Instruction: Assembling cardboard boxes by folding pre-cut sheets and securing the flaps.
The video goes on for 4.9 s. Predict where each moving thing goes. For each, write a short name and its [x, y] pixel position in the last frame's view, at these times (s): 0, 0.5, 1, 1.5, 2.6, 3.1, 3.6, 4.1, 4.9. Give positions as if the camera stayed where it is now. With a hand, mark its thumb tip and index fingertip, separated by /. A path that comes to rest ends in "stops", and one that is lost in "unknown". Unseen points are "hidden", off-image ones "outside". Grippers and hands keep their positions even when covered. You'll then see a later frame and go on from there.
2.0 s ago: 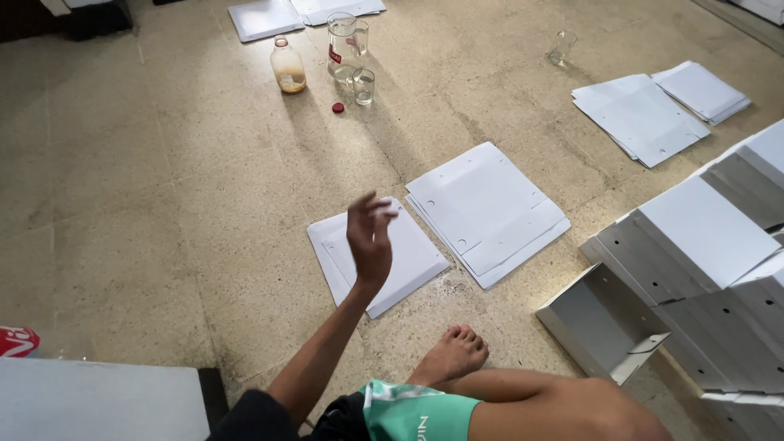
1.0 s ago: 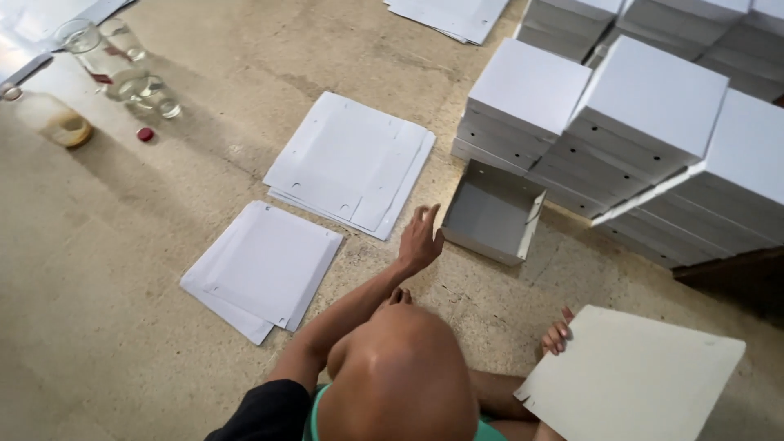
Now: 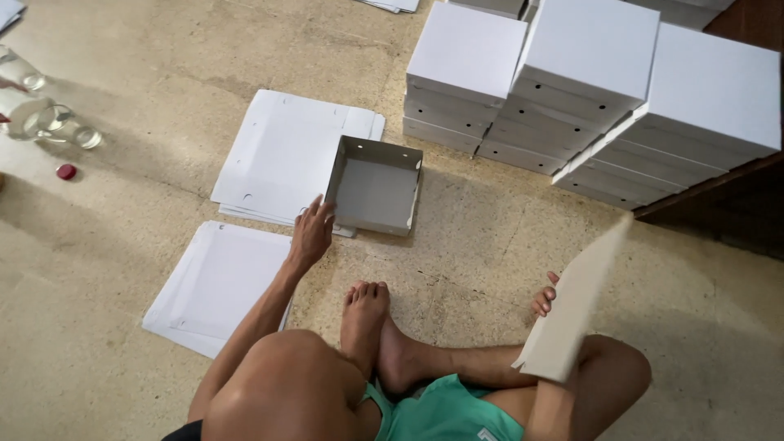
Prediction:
white and grey cardboard lid sheet: [573, 304] [533, 294] [474, 268] stops
left hand: [332, 218]/[335, 207] [439, 268]/[446, 249] [431, 275]/[430, 272] [420, 269]/[421, 247] [432, 200]/[445, 168] [364, 239]/[374, 227] [441, 226]/[451, 206] [433, 235]/[438, 229] [442, 220]/[441, 224]
right hand: [570, 281]/[556, 277] [588, 267]/[589, 262] [447, 248]/[451, 244] [517, 283]/[531, 273] [531, 249]/[531, 228] [527, 249]/[530, 242] [519, 261]/[529, 244] stops

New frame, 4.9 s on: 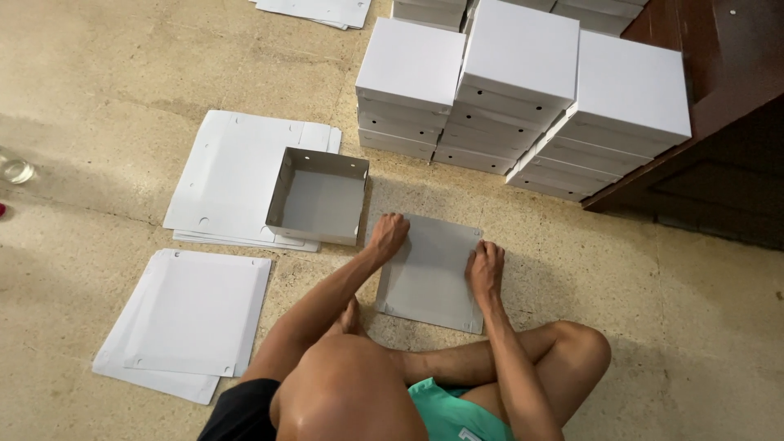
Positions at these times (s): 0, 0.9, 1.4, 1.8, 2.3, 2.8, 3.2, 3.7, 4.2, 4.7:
left hand: [399, 225]/[398, 229] [399, 213]/[407, 212] [400, 217]/[411, 214] [406, 233]/[415, 219] [397, 242]/[413, 222] [414, 253]/[421, 227] [428, 256]/[433, 229] stops
right hand: [472, 253]/[478, 243] [482, 241]/[479, 223] [487, 249]/[481, 227] [485, 247]/[480, 227] [467, 258]/[473, 233] [455, 259]/[467, 235] [438, 254]/[450, 231] [429, 252]/[438, 228] [448, 266]/[452, 238] [443, 263]/[454, 237]

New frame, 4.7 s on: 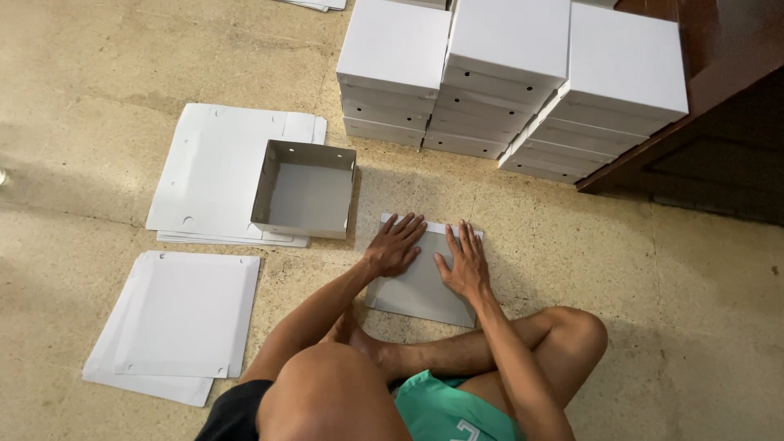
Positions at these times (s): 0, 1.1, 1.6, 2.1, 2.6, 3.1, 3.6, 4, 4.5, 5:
white and grey cardboard lid sheet: [424, 271] [427, 252] [428, 251] [431, 251] [431, 250] [429, 247] [429, 249] [429, 248] [433, 247] [434, 242]
left hand: [419, 249]/[426, 225] [370, 295]/[380, 256] [370, 283]/[382, 263] [377, 271]/[384, 260] [376, 270]/[382, 260] [377, 271]/[381, 259] [377, 272]/[380, 257] [377, 272]/[380, 257] [387, 295]/[381, 271] [390, 288]/[385, 275]
right hand: [437, 255]/[448, 227] [437, 236]/[448, 209] [463, 290]/[473, 274] [473, 308]/[480, 283] [472, 307]/[478, 282] [473, 283]/[479, 276] [467, 285]/[487, 269] [468, 285]/[489, 268] [459, 307]/[469, 283] [458, 295]/[468, 285]

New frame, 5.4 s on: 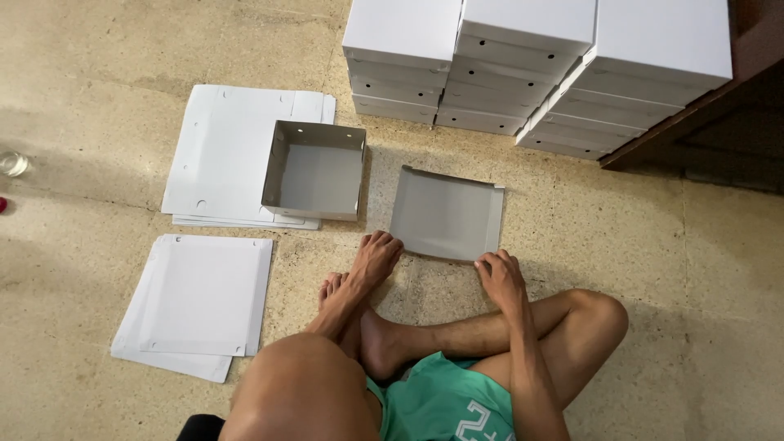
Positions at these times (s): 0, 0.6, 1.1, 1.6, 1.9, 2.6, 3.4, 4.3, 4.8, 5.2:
white and grey cardboard lid sheet: [447, 216] [449, 215] [450, 216] [444, 230] [433, 248] [428, 248] [422, 248] [419, 256] stops
left hand: [400, 253]/[399, 249] [399, 250]/[397, 241] [397, 247]/[397, 235] [385, 240]/[384, 228] [386, 237]/[374, 214] [385, 231]/[384, 210] [475, 204]/[472, 201] [475, 228]/[475, 229] stops
right hand: [477, 265]/[481, 265] [479, 263]/[482, 266] [474, 269]/[477, 270] [445, 296]/[445, 290] [412, 309]/[407, 297] [471, 248]/[476, 242] [475, 245]/[479, 244] [488, 231]/[481, 234] stops

